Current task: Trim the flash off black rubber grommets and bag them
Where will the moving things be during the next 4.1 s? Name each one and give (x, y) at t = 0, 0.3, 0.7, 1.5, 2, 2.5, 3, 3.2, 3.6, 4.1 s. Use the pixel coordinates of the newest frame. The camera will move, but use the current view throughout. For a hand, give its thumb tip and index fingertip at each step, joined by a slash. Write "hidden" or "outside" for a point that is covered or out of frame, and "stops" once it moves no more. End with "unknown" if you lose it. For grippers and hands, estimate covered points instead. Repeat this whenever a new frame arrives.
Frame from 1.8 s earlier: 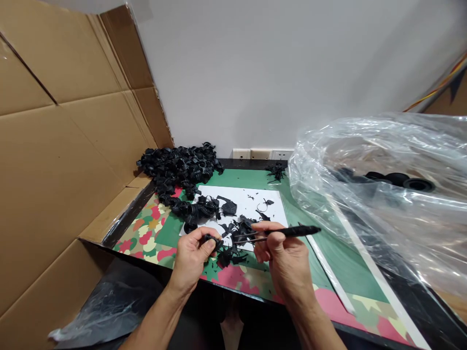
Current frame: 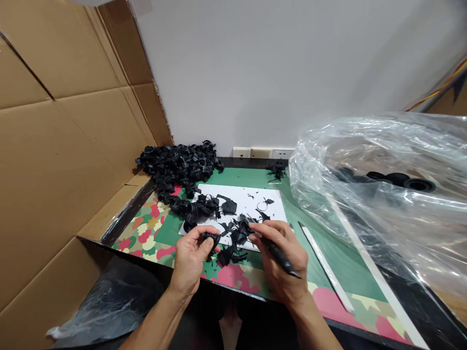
black rubber grommet: (209, 239) (209, 238) (210, 238) (214, 246) (220, 252) (210, 240) (219, 249) (220, 251) (222, 244) (228, 240)
black-handled trimming tool: (273, 250) (249, 249) stops
long white-wrapped knife: (325, 266) (325, 266) (325, 266) (292, 290) (293, 256) (279, 304) (283, 243) (282, 245) (293, 229) (326, 234)
left hand: (219, 237)/(216, 233) (217, 233)/(216, 232) (218, 231)/(215, 235) (222, 236)/(220, 242) (230, 244)/(227, 252) (221, 234)/(214, 236) (225, 237)/(224, 247) (227, 239)/(224, 249) (232, 235)/(228, 245) (236, 233)/(234, 240)
right hand: (256, 235)/(250, 229) (262, 237)/(245, 236) (293, 233)/(288, 230) (280, 246)/(270, 233) (252, 241)/(240, 234) (232, 267)/(223, 249) (245, 237)/(234, 237) (241, 243)/(235, 242) (252, 226)/(245, 226) (275, 224)/(265, 223)

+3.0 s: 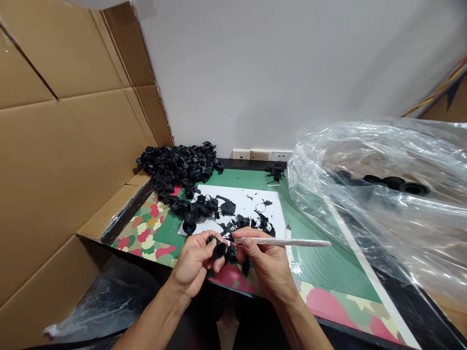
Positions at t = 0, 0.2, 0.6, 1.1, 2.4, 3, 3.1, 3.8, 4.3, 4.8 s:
black rubber grommet: (217, 248) (218, 250) (220, 243) (227, 239) (219, 245) (219, 249) (220, 250) (232, 247) (228, 246) (233, 245)
long white-wrapped knife: (279, 242) (278, 244) (290, 228) (322, 233) (348, 273) stops
short white-wrapped knife: (288, 250) (288, 250) hidden hidden (281, 240) (294, 258) (281, 271) (246, 269) (240, 274) (236, 271)
left hand: (224, 237)/(223, 246) (225, 239)/(223, 248) (230, 234)/(227, 244) (234, 232)/(232, 239) (227, 238)/(226, 245) (226, 242)/(225, 250) (228, 242)/(227, 250) (242, 247)/(241, 239) (237, 241)/(235, 242) (234, 241)/(225, 242)
right hand: (243, 236)/(233, 237) (239, 243)/(233, 241) (250, 226)/(243, 226) (273, 224)/(263, 223) (290, 248)/(284, 236) (292, 246)/(286, 231) (284, 249)/(273, 236) (249, 248)/(244, 241) (248, 254)/(238, 252) (242, 257)/(234, 254)

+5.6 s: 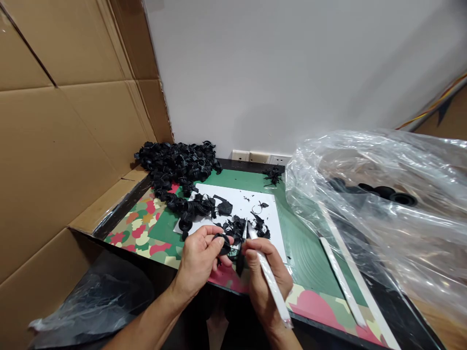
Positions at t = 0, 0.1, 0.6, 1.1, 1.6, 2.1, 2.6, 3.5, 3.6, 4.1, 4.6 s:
black rubber grommet: (223, 244) (223, 244) (224, 246) (223, 250) (221, 249) (222, 253) (225, 255) stops
short white-wrapped knife: (270, 275) (279, 273) (243, 269) (230, 268) (290, 257) (290, 256) (281, 259) (283, 276) (289, 292) (310, 265) (282, 260)
left hand: (228, 235)/(222, 233) (227, 236)/(222, 234) (225, 242)/(226, 237) (226, 250)/(231, 242) (226, 242)/(221, 239) (231, 244)/(226, 243) (232, 249)/(229, 245) (236, 249)/(231, 250) (235, 248)/(231, 250) (233, 252)/(227, 249) (233, 248)/(228, 248)
right hand: (250, 248)/(245, 246) (257, 244)/(248, 234) (240, 245)/(231, 242) (239, 243)/(234, 253) (274, 236)/(253, 237) (261, 254)/(255, 250) (252, 253)/(242, 249) (250, 267)/(235, 262) (244, 267)/(229, 262) (270, 245)/(259, 236) (253, 255)/(244, 252)

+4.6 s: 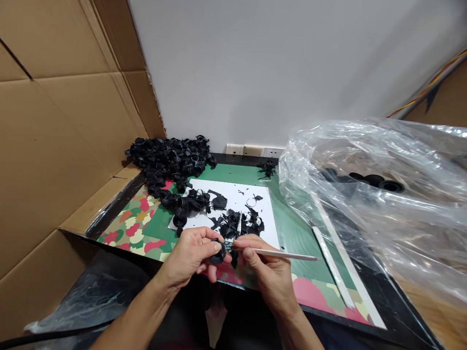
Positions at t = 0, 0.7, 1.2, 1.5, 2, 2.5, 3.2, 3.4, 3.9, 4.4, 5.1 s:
black rubber grommet: (217, 252) (218, 254) (213, 244) (208, 240) (204, 230) (208, 230) (208, 233) (208, 232) (208, 232) (206, 232) (210, 235)
short white-wrapped knife: (272, 253) (271, 296) (313, 259) (312, 259) (305, 250) (303, 246) stops
left hand: (225, 243)/(221, 243) (227, 246)/(224, 245) (218, 238)/(212, 236) (211, 230)/(203, 230) (212, 231)/(200, 228) (209, 226)/(207, 218) (213, 232)/(208, 223) (213, 232)/(208, 223) (212, 229)/(209, 223) (210, 228)/(208, 225) (207, 233)/(214, 233)
right hand: (245, 248)/(236, 246) (234, 259)/(220, 254) (271, 236)/(262, 229) (275, 236)/(265, 233) (303, 232)/(286, 223) (243, 231)/(237, 226) (215, 229)/(215, 227) (213, 229)/(215, 228) (212, 228)/(212, 228) (218, 228)/(211, 231) (223, 229)/(218, 236)

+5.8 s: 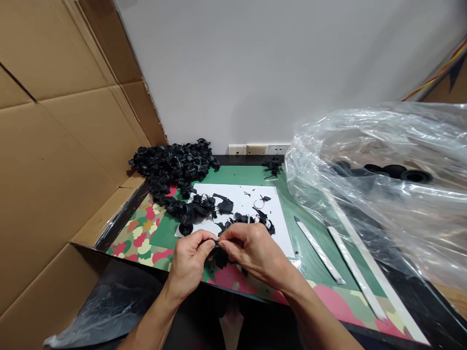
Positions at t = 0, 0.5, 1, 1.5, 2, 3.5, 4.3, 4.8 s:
black-handled trimming tool: hidden hidden hidden hidden hidden (281, 238) (257, 252) (252, 270)
left hand: (215, 241)/(219, 246) (214, 238)/(216, 244) (213, 240)/(219, 241) (213, 242)/(223, 245) (210, 238)/(217, 241) (212, 236)/(212, 238) (211, 238)/(216, 238) (212, 240)/(217, 240)
right hand: (225, 241)/(219, 251) (222, 241)/(219, 251) (221, 242)/(223, 252) (227, 246)/(225, 256) (237, 236)/(237, 245) (273, 230)/(255, 224) (233, 247)/(230, 244) (228, 254)/(221, 253)

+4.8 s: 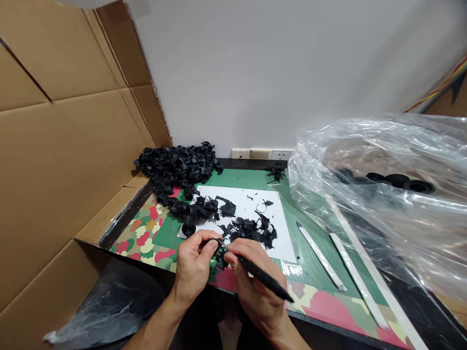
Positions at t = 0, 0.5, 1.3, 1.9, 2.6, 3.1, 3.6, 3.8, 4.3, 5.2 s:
black rubber grommet: (212, 246) (214, 246) (216, 248) (218, 242) (216, 242) (217, 242) (218, 246) (217, 247) (219, 256) (220, 248)
black-handled trimming tool: (255, 271) (273, 249) (254, 274) (276, 244) (265, 250) (266, 250) (262, 253) (263, 255) (285, 269) (280, 250)
left hand: (215, 240)/(220, 240) (219, 239)/(219, 240) (216, 240)/(220, 241) (223, 243)/(221, 233) (221, 239)/(217, 235) (221, 240)/(218, 235) (223, 249)/(223, 239) (223, 251)/(223, 240) (225, 258)/(225, 249) (224, 254)/(223, 242)
right hand: (232, 254)/(225, 253) (250, 243)/(247, 238) (231, 258)/(224, 254) (253, 237)/(250, 235) (243, 247)/(240, 244) (244, 249)/(241, 245) (241, 251)/(238, 247) (241, 253)/(238, 250) (257, 246)/(250, 247) (259, 248)/(256, 243)

